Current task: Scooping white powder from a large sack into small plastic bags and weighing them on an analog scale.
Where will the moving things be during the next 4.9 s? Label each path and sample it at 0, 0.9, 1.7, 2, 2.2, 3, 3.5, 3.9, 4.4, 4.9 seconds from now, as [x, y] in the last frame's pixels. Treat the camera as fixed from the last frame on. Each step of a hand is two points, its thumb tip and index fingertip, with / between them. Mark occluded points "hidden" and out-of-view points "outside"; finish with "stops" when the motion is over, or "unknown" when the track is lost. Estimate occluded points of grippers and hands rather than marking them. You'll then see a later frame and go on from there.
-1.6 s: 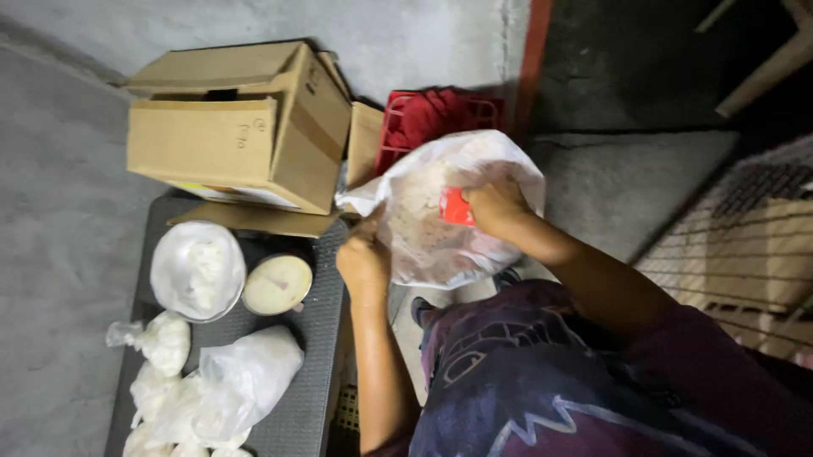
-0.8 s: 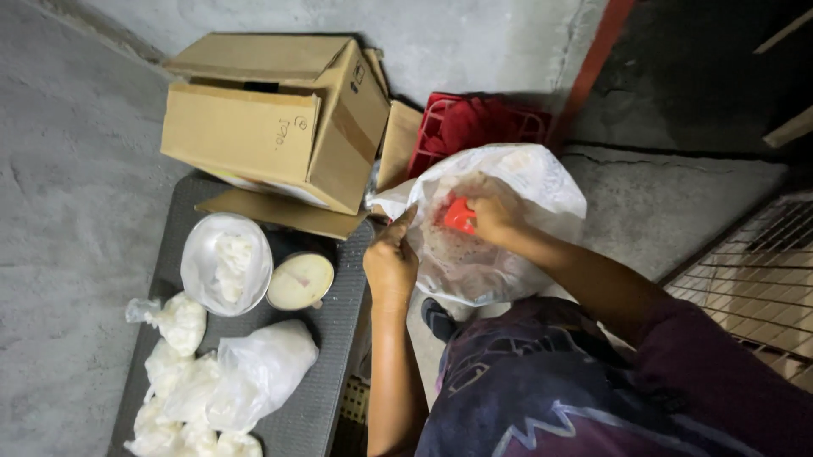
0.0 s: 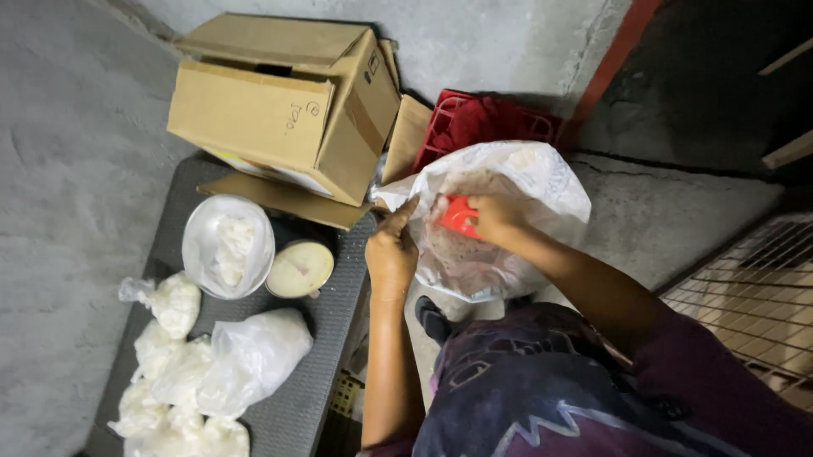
red plastic scoop: [459, 216] [326, 240] [177, 256] [174, 262] [177, 265] [271, 221] [446, 206] [478, 230] [449, 239] [454, 230]
left hand: [401, 228]/[413, 200] [254, 278]/[244, 259] [200, 287]/[187, 281] [193, 295]/[175, 275] [190, 295]/[166, 272] [209, 269]/[186, 250] [357, 236]/[349, 217] [399, 251]/[378, 217] [389, 259]/[383, 220] [392, 258]/[385, 221]
right hand: [468, 219]/[470, 207] [348, 240]/[357, 226] [183, 245]/[179, 241] [160, 247]/[170, 243] [163, 248]/[175, 244] [291, 227]/[299, 213] [476, 216]/[491, 209] [497, 231]/[491, 220] [468, 248]/[464, 241] [466, 237]/[462, 223]

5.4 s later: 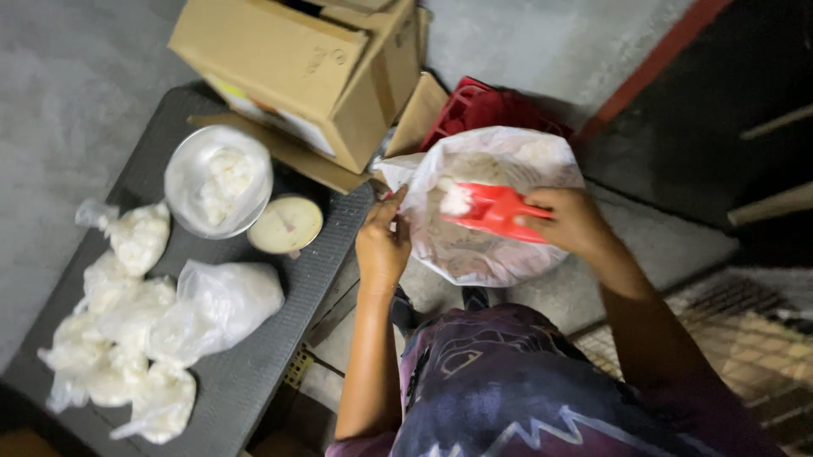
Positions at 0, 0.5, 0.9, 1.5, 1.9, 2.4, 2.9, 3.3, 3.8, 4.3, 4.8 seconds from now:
red plastic scoop: [493, 211] [415, 204] [266, 183] [170, 182] [163, 184] [176, 167] [304, 164] [441, 172] [490, 217] [474, 214] [467, 206]
left hand: [400, 223]/[404, 189] [318, 226]/[311, 202] [194, 235]/[177, 212] [171, 225]/[143, 195] [167, 220]/[156, 189] [161, 212]/[131, 184] [251, 209]/[232, 181] [353, 209]/[344, 181] [415, 229]/[403, 192] [415, 233]/[411, 191] [420, 234]/[416, 191]
right hand: [522, 222]/[529, 209] [449, 209]/[457, 196] [298, 181]/[303, 166] [189, 183]/[183, 162] [173, 176]/[170, 175] [198, 166]/[190, 160] [330, 175]/[345, 169] [477, 186]/[491, 185] [509, 222]/[507, 211] [486, 223]/[485, 207] [479, 215]/[479, 201]

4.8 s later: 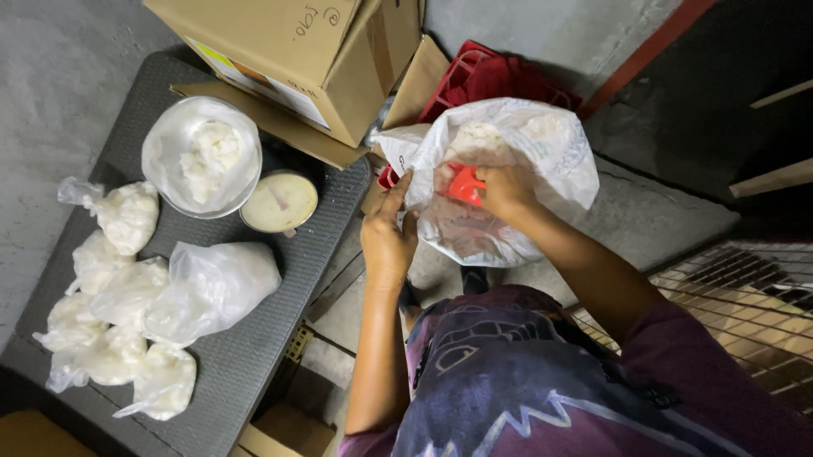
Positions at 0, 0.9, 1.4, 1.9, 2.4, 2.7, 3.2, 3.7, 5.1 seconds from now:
red plastic scoop: [464, 184] [485, 187] [303, 173] [180, 154] [156, 168] [156, 162] [202, 142] [386, 145] [478, 168]
left hand: [414, 218]/[408, 173] [366, 200]/[363, 172] [210, 225]/[192, 198] [208, 229]/[216, 215] [220, 214]/[221, 198] [219, 211]/[219, 197] [205, 213]/[192, 193] [325, 206]/[314, 179] [405, 198]/[410, 164]
right hand: [477, 193]/[476, 179] [522, 200]/[530, 191] [335, 173]/[347, 161] [201, 154]/[188, 125] [158, 155]/[167, 155] [165, 148]/[175, 149] [231, 150]/[241, 134] [419, 161]/[435, 157] [489, 183]/[491, 174]

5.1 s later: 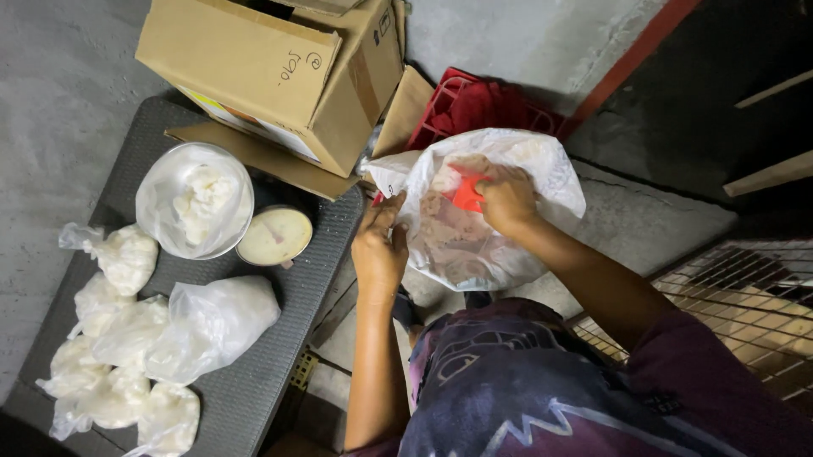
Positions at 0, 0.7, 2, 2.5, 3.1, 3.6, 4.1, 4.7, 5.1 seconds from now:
red plastic scoop: [469, 189] [447, 194] [439, 201] [459, 202] [401, 214] [166, 204] [138, 216] [134, 202] [244, 186]
left hand: [399, 228]/[401, 196] [399, 235]/[403, 202] [394, 227]/[398, 199] [383, 222]/[385, 197] [299, 238]/[295, 224] [136, 273]/[114, 254] [162, 257]/[137, 230] [134, 261]/[99, 239] [179, 254]/[149, 229]
right hand: [481, 203]/[483, 195] [458, 205]/[458, 192] [448, 204]/[454, 190] [474, 210]/[486, 203] [435, 218]/[445, 204] [195, 203]/[191, 183] [131, 194]/[141, 192] [162, 205]/[148, 180] [274, 194]/[287, 192]

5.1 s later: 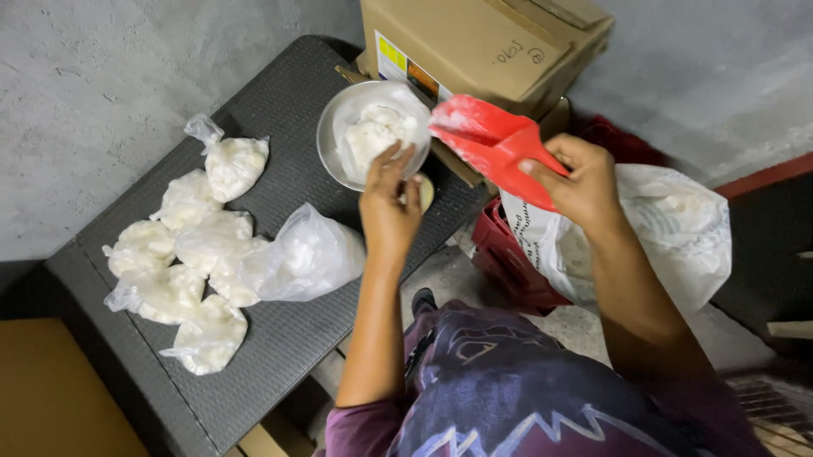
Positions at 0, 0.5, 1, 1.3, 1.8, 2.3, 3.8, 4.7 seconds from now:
red plastic scoop: [498, 146] [646, 208] [646, 257] [610, 250] [588, 239] [607, 242] [518, 176] [354, 105]
left hand: [415, 180]/[412, 146] [563, 227]/[570, 199] [587, 262]/[584, 218] [592, 269]/[591, 223] [587, 266]/[588, 228] [581, 261]/[579, 238] [410, 194]/[404, 175] [336, 164]/[325, 131]
right hand: [524, 165]/[538, 168] [675, 232]/[684, 238] [664, 270]/[674, 260] [627, 260]/[621, 249] [596, 250]/[600, 242] [617, 255]/[622, 245] [553, 188]/[567, 176] [374, 97]/[381, 102]

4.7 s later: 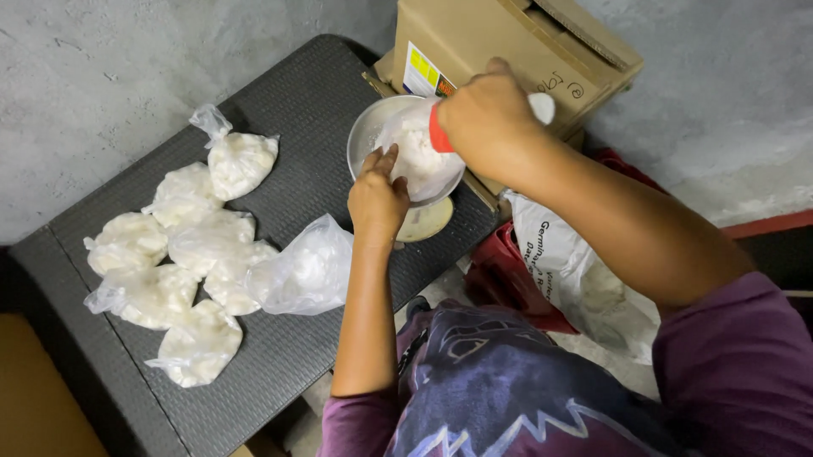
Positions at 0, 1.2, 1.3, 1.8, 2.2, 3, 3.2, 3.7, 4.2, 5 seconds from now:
red plastic scoop: [440, 128] [741, 263] [762, 292] [682, 320] [658, 306] [670, 284] [659, 277] [692, 297] [733, 292] [510, 152]
left hand: [401, 183]/[394, 147] [626, 245]/[644, 217] [645, 263]/[655, 236] [657, 322]/[680, 282] [642, 309]/[662, 269] [699, 330]/[721, 285] [690, 329]/[708, 286] [680, 305]/[689, 276] [626, 278]/[629, 251] [412, 194]/[402, 163]
right hand: [464, 124]/[469, 128] [777, 299]/[790, 302] [798, 325]/[810, 324] [700, 335]/[698, 319] [674, 320]/[668, 306] [676, 300]/[686, 289] [664, 294]/[675, 281] [716, 317]/[723, 310] [777, 322]/[785, 316] [545, 167]/[547, 140]

